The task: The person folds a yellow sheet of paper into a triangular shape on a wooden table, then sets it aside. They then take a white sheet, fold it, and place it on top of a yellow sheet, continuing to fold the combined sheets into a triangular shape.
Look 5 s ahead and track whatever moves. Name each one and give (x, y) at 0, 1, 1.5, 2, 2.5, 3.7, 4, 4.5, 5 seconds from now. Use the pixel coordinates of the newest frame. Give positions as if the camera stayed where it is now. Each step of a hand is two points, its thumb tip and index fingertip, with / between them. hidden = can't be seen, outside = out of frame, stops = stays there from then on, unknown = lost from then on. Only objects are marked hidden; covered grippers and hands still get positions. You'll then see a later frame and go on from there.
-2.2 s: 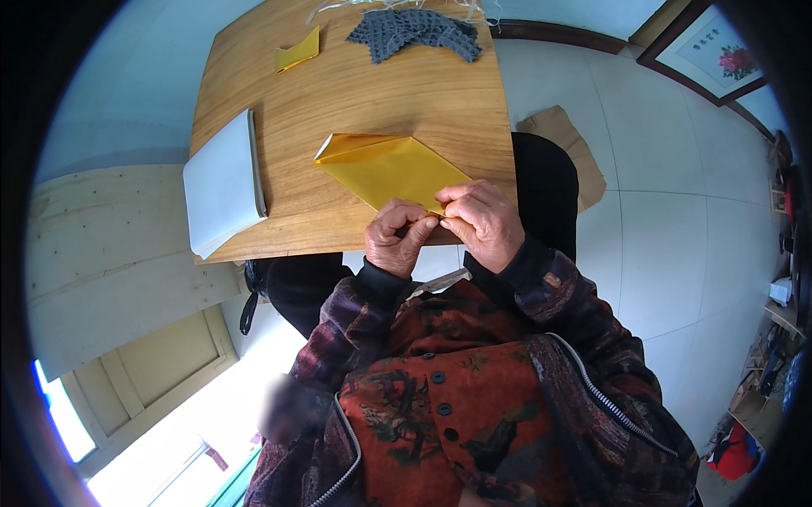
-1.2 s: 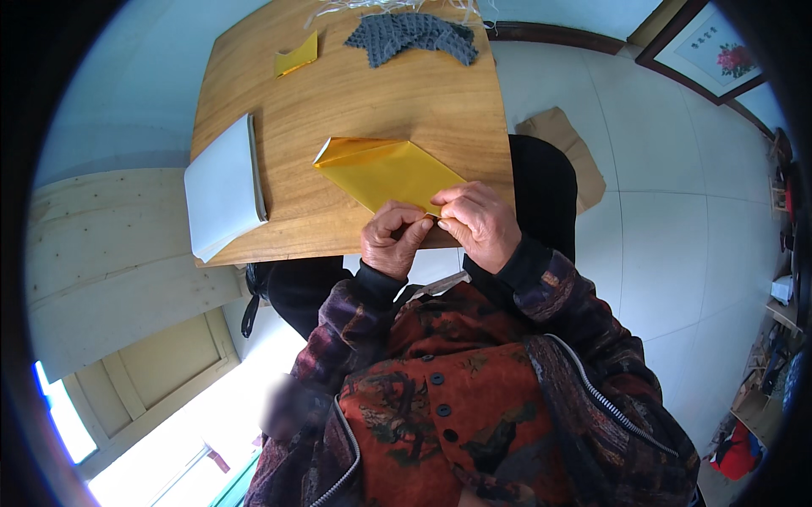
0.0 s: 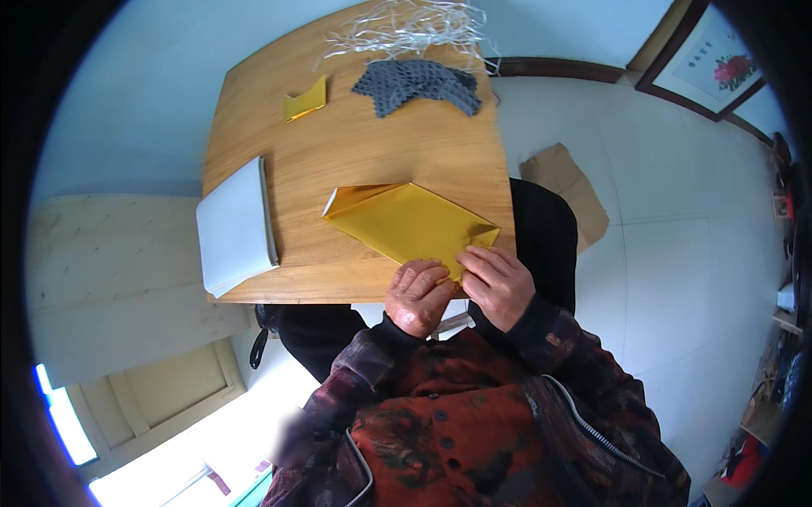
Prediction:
left hand: (448, 294)/(451, 284) (419, 235)/(399, 187) (367, 190)/(341, 155) (457, 302)/(462, 248) (459, 300)/(456, 261) (460, 280)/(458, 267) (448, 263)/(447, 260) (448, 307)/(457, 262) (458, 301)/(460, 253)
right hand: (469, 287)/(469, 278) (482, 302)/(473, 281) (478, 298)/(470, 281) (475, 295)/(467, 277) (479, 293)/(465, 273) (479, 294)/(465, 267) (483, 279)/(472, 251) (486, 291)/(475, 261) (475, 297)/(473, 247)

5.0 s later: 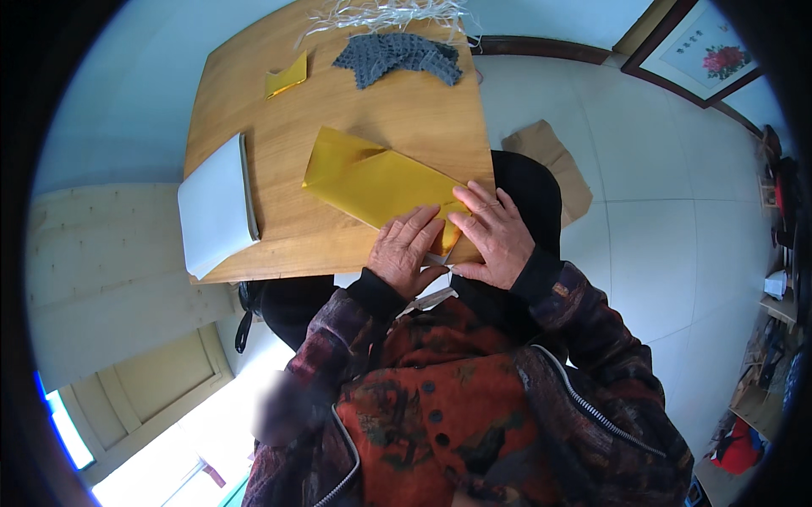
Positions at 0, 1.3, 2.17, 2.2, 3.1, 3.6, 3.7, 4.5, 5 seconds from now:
left hand: (441, 271)/(441, 221) (411, 213)/(409, 214) (422, 191)/(415, 190) (421, 190)/(414, 190) (414, 187)/(407, 193) (418, 190)/(408, 193) (418, 190)/(408, 192) (416, 189)/(412, 185) (415, 186)/(411, 182)
right hand: (458, 266)/(454, 215) (475, 223)/(478, 213) (478, 219)/(488, 217) (478, 219)/(487, 218) (475, 217)/(489, 214) (476, 217)/(490, 214) (476, 217)/(490, 214) (440, 259)/(441, 224) (422, 281)/(427, 220)

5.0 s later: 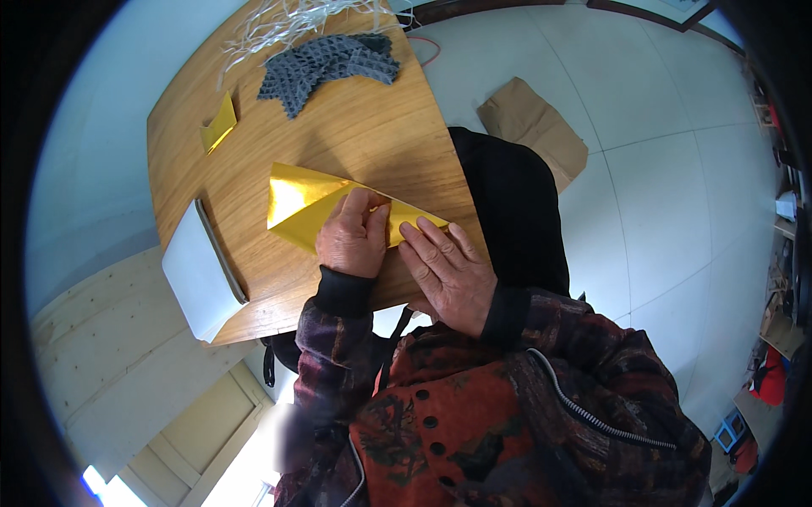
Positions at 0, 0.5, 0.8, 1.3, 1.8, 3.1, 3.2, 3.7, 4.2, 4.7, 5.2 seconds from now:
large gold foil paper sheet with white backing: (345, 210) (343, 207) (338, 204) (340, 198) (346, 198) (347, 202) (343, 202) (344, 196) (348, 199) (332, 221) (328, 252)
left hand: (383, 209)/(377, 205) (387, 205)/(380, 202) (387, 196)/(382, 192) (401, 224)/(391, 200) (427, 282)/(385, 235) (384, 280)/(376, 243) (386, 277)/(378, 242) (402, 284)/(379, 243) (354, 178)/(348, 154) (302, 221)/(295, 221) (357, 290)/(364, 282)
right hand: (416, 307)/(403, 247) (423, 304)/(407, 240) (428, 288)/(401, 236) (436, 269)/(401, 230) (442, 267)/(402, 232) (438, 267)/(438, 206) (410, 268)/(402, 212) (396, 240)/(386, 188) (391, 248)/(382, 193) (376, 218)/(354, 186) (389, 259)/(364, 230)

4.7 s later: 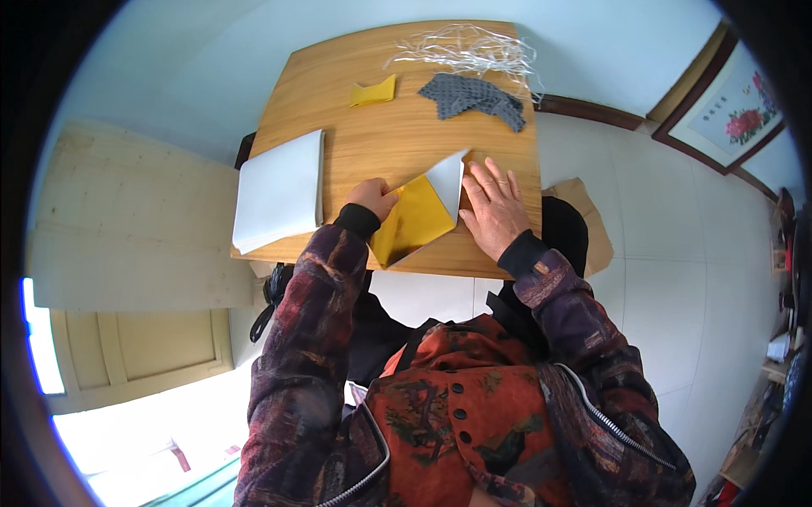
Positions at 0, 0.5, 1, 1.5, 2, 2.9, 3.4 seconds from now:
left hand: (394, 198)/(386, 196) (421, 264)/(425, 264) (404, 272)/(412, 245) (424, 258)/(425, 246) (418, 246)/(417, 237) (419, 248)/(418, 235) (417, 243)/(422, 231)
right hand: (465, 216)/(465, 183) (461, 248)/(457, 216) (470, 294)/(466, 254) (485, 262)/(484, 243) (489, 243)/(499, 241) (432, 297)/(434, 241) (440, 298)/(434, 244)

